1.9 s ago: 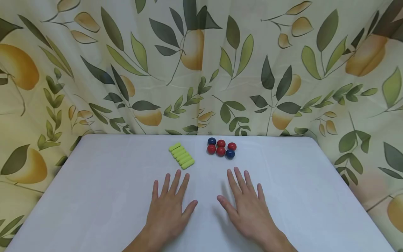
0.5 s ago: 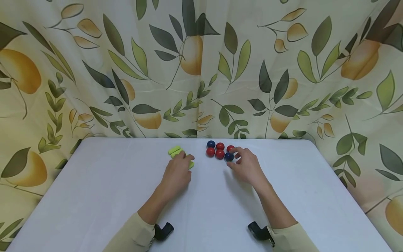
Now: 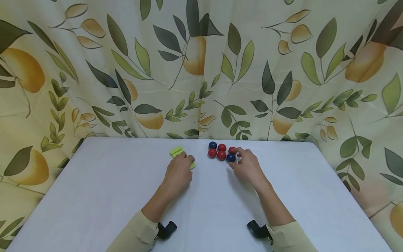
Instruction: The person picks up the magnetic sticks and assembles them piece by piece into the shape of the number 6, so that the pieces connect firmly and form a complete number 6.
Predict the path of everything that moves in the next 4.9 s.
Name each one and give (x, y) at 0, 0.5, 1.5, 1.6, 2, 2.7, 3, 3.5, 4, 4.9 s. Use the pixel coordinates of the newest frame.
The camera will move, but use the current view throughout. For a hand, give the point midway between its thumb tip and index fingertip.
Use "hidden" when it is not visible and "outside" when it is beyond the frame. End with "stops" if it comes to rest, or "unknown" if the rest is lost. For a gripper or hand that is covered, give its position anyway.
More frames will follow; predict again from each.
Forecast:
blue magnetic ball: (231, 158) (231, 158) (233, 163) (234, 164) (233, 171) (228, 174) stops
lime green magnetic stick: (192, 166) (192, 167) (195, 171) (196, 172) (202, 173) (214, 174) stops
left hand: (199, 167) (198, 169) (201, 172) (202, 173) (209, 173) (221, 174) stops
right hand: (237, 157) (238, 157) (239, 160) (239, 161) (238, 169) (233, 173) stops

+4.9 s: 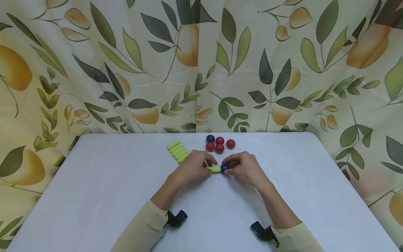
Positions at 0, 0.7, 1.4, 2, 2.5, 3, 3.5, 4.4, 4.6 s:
red magnetic ball: (210, 146) (210, 146) (210, 147) (209, 149) (205, 154) (201, 160) (199, 164) (199, 167) (200, 167)
left hand: (221, 167) (218, 147) (221, 147) (219, 149) (214, 154) (212, 160) (209, 164) stops

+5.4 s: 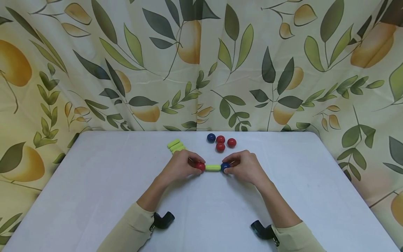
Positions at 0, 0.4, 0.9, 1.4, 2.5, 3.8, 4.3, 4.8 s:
lime green magnetic stick: hidden hidden hidden (186, 155) (186, 155) (185, 157) (186, 161) (190, 170)
left hand: (211, 167) (211, 167) (209, 167) (196, 157) (194, 155) (194, 157) (195, 161) (199, 168)

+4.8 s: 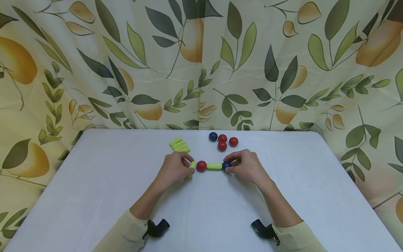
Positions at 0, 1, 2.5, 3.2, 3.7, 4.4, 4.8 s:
lime green magnetic stick: (192, 169) (200, 180) stops
left hand: (201, 166) (207, 176) (208, 175) (207, 175) (208, 175) (205, 167) (210, 163)

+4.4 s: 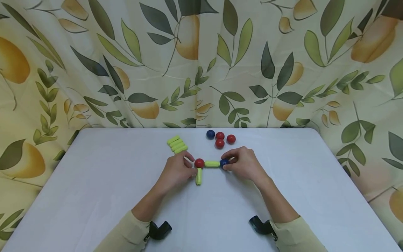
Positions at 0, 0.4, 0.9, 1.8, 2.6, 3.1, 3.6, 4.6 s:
right hand: (229, 162) (229, 162) (229, 162) (229, 162) (229, 162) (229, 159) (231, 144) (225, 144)

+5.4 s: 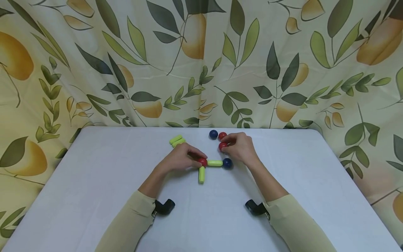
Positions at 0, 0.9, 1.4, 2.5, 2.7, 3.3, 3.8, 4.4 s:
red magnetic ball: (223, 146) (220, 159) (216, 171) (210, 186) (207, 189) (203, 188) stops
right hand: (229, 144) (226, 158) (221, 170) (215, 186) (213, 188) (210, 188) stops

